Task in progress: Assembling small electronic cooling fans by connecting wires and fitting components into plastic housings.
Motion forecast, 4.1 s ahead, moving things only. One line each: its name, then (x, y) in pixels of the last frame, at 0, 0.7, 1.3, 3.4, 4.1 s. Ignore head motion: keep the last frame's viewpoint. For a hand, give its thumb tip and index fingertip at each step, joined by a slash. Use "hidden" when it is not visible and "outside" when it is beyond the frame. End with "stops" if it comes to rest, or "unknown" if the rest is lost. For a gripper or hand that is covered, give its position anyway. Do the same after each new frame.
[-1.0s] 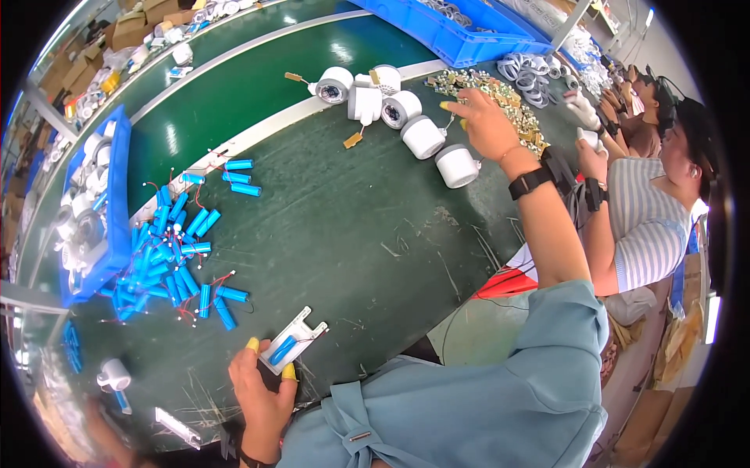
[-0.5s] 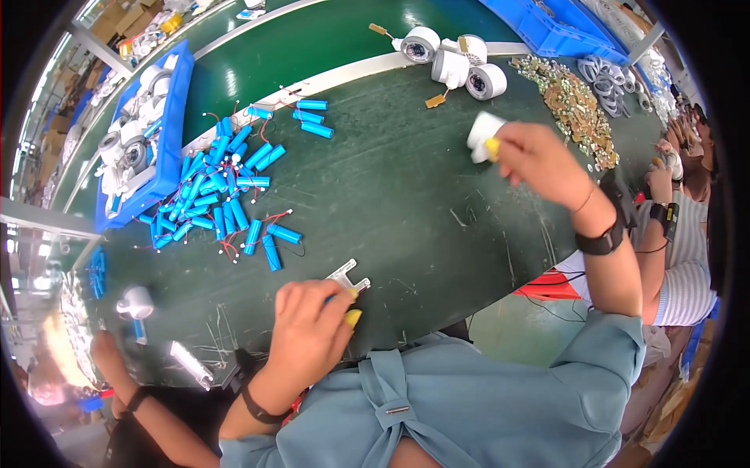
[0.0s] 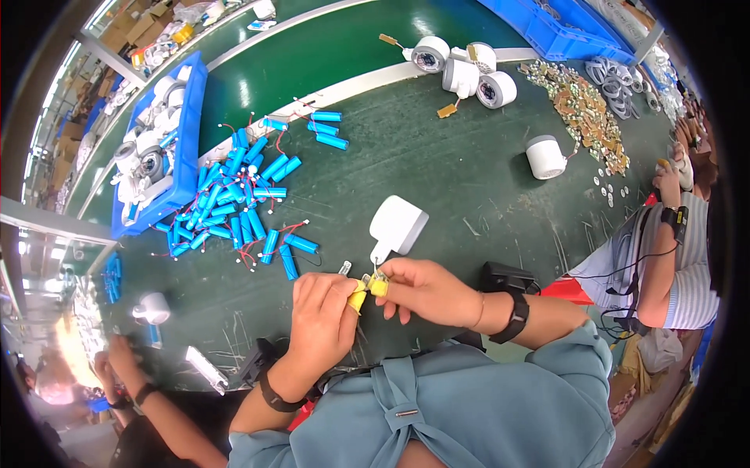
white cylindrical fan head: (398, 225) (383, 226) (381, 231) (397, 233) (387, 234)
white plastic housing with blue battery: (341, 281) (347, 312) (352, 314) (347, 315) (346, 325)
left hand: (351, 304)/(356, 286) (347, 297)/(344, 284) (352, 308)/(356, 302) (360, 314)/(362, 298) (364, 306)/(362, 289)
right hand: (381, 287)/(372, 291) (366, 285)/(359, 285) (374, 294)/(373, 304) (385, 303)/(388, 298) (375, 312)/(384, 302)

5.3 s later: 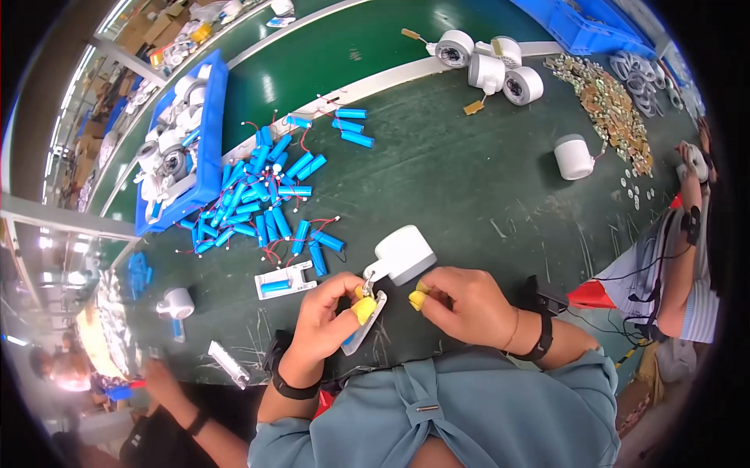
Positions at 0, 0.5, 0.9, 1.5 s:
white cylindrical fan head: (404, 255) (254, 303) (173, 285) (173, 251)
white plastic housing with blue battery: (363, 324) (230, 339) (172, 312) (228, 281)
left hand: (366, 309)/(366, 294) (198, 337)/(208, 316) (137, 304)/(145, 291) (220, 277)/(215, 269)
right hand: (424, 302)/(427, 294) (432, 309)/(427, 303) (430, 307)/(425, 300) (451, 294)/(447, 287)

